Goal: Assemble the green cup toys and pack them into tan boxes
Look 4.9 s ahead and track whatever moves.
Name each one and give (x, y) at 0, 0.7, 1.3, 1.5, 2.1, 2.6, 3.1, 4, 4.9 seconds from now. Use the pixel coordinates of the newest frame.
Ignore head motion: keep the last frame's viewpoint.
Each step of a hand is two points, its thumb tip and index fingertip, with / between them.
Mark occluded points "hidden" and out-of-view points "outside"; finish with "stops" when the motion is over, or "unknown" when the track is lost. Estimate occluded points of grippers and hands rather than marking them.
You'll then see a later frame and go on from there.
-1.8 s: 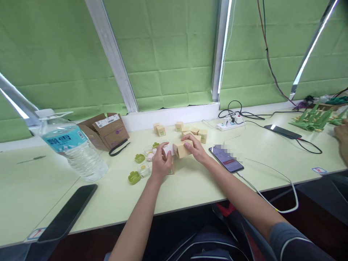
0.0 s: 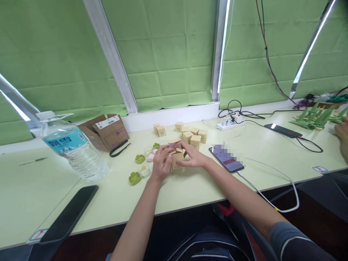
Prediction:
green-lidded cup toy: hidden hidden hidden hidden hidden (181, 153) (181, 152) (186, 137) (184, 143)
left hand: (171, 155)/(175, 151) (171, 156)/(176, 151) (171, 156)/(174, 150) (171, 155)/(172, 150) (173, 156)/(172, 150) (169, 153)/(167, 147) (167, 152)/(165, 146) (169, 152)/(168, 146) (176, 155)/(173, 149)
right hand: (177, 163)/(175, 149) (177, 164)/(175, 149) (176, 164)/(176, 148) (176, 164)/(177, 147) (176, 164)/(179, 147) (183, 146)/(181, 139) (180, 156)/(176, 146) (188, 138)/(185, 131) (179, 150)/(182, 137)

